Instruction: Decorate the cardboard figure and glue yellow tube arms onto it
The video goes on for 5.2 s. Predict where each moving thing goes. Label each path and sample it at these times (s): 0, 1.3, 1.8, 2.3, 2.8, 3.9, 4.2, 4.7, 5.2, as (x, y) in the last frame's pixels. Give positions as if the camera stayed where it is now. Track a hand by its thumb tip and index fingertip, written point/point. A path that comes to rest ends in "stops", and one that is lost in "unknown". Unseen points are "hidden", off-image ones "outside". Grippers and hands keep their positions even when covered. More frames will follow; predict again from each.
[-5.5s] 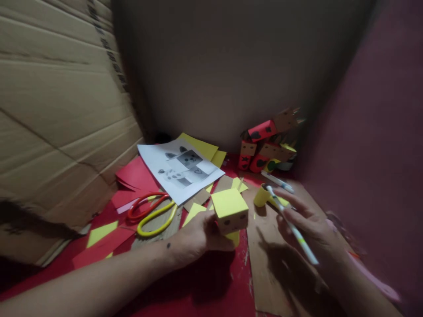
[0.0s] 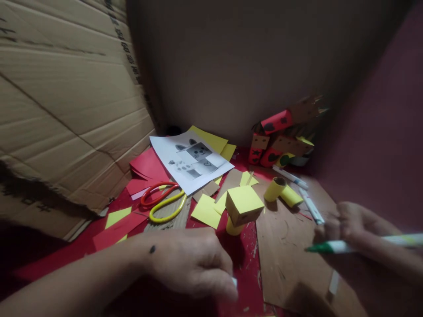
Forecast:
cardboard figure with yellow tube body: (242, 210) (241, 208) (242, 205) (248, 210) (242, 206) (248, 197) stops
white marker with green tip: (367, 245) (324, 232) (326, 229) (325, 233) (298, 239) (304, 252) (305, 254) (305, 252) (300, 253)
white marker cap: (234, 283) hidden (211, 243) hidden hidden hidden hidden hidden hidden
left hand: (241, 308)/(210, 309) (252, 237)/(245, 192) (254, 222)/(245, 191) (270, 234)/(269, 200) (258, 233)/(262, 216) (258, 223)/(260, 198) (259, 223)/(257, 197) (257, 225)/(261, 203) (257, 227)/(262, 210)
right hand: (347, 228)/(353, 246) (314, 222)/(306, 228) (312, 218)/(301, 220) (283, 210)/(278, 202) (267, 221)/(269, 213) (264, 221)/(267, 225) (263, 223)/(264, 227) (265, 221)/(265, 221) (259, 222)/(257, 221)

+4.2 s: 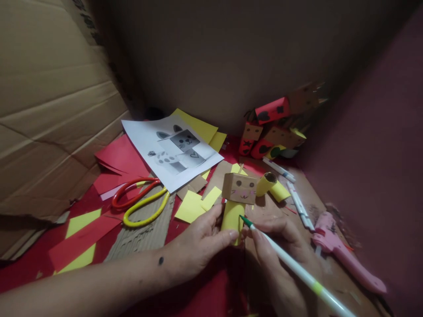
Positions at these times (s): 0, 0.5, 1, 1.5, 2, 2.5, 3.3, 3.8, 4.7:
white marker with green tip: (294, 267) (294, 266) (288, 265) (291, 270) (305, 274) (303, 270) (303, 267) (304, 271) (308, 280)
left hand: (247, 231)/(246, 197) (245, 232)/(250, 205) (246, 234)/(251, 213) (250, 240)/(251, 213) (252, 243)/(249, 211) (249, 242)/(248, 209) (249, 245)/(248, 215) stops
right hand: (252, 231)/(252, 233) (254, 227)/(253, 229) (248, 228)/(246, 227) (246, 231)/(244, 233) (254, 233)/(256, 244) (256, 228)/(254, 234) (259, 225)/(256, 232) (254, 228)/(260, 240) (256, 238)/(258, 252)

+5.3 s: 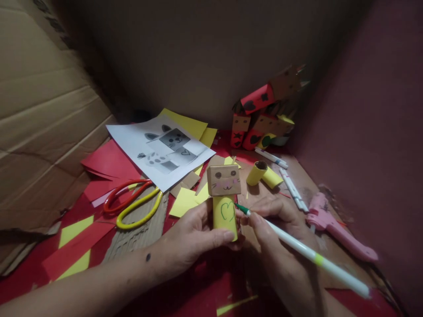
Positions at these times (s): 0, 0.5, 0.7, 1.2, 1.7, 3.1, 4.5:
white marker with green tip: (301, 249) (297, 246) (298, 247) (302, 251) (302, 250) (305, 257) (295, 259)
right hand: (252, 212)/(252, 219) (250, 211)/(250, 222) (251, 214)/(251, 225) (251, 220)/(256, 232) (252, 214)/(248, 222) (249, 224)/(253, 237) (245, 221)/(243, 222)

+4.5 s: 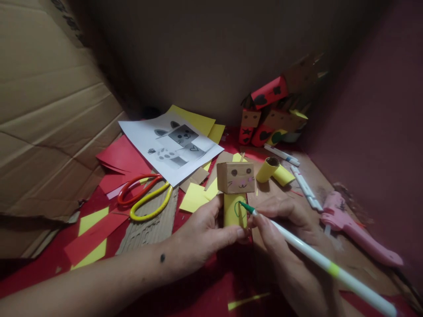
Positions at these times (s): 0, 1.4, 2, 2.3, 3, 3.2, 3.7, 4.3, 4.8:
white marker with green tip: (315, 257) (308, 258) (312, 260) (315, 261) (320, 261) (321, 262) (326, 260) stops
left hand: (253, 232)/(251, 200) (259, 235)/(253, 205) (260, 241)/(250, 206) (255, 234)/(248, 204) (256, 231)/(250, 203) stops
right hand: (257, 216)/(256, 217) (252, 218)/(250, 230) (253, 222)/(255, 235) (251, 224)/(263, 237) (256, 224)/(263, 237) (257, 225)/(266, 238) (263, 223)/(268, 239) (265, 221)/(267, 235) (265, 222)/(271, 237)

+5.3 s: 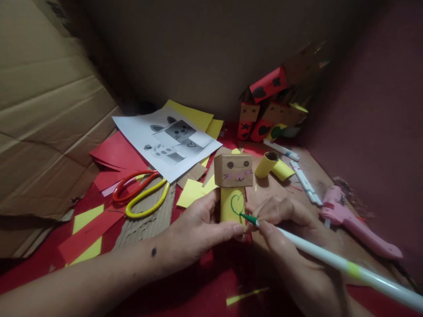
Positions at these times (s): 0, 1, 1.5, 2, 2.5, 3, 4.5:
white marker with green tip: (328, 258) (324, 262) (316, 262) (314, 260) (320, 258) (325, 255) (320, 256)
left hand: (253, 226)/(250, 202) (252, 233)/(247, 212) (248, 237)/(246, 210) (249, 237)/(245, 210) (251, 236)/(246, 210) (254, 231)/(249, 215) (259, 236)/(249, 213)
right hand: (261, 218)/(266, 235) (258, 219)/(260, 230) (252, 222)/(255, 235) (252, 224)/(255, 237) (255, 223)/(258, 234) (258, 216)/(260, 228) (259, 213)/(261, 226)

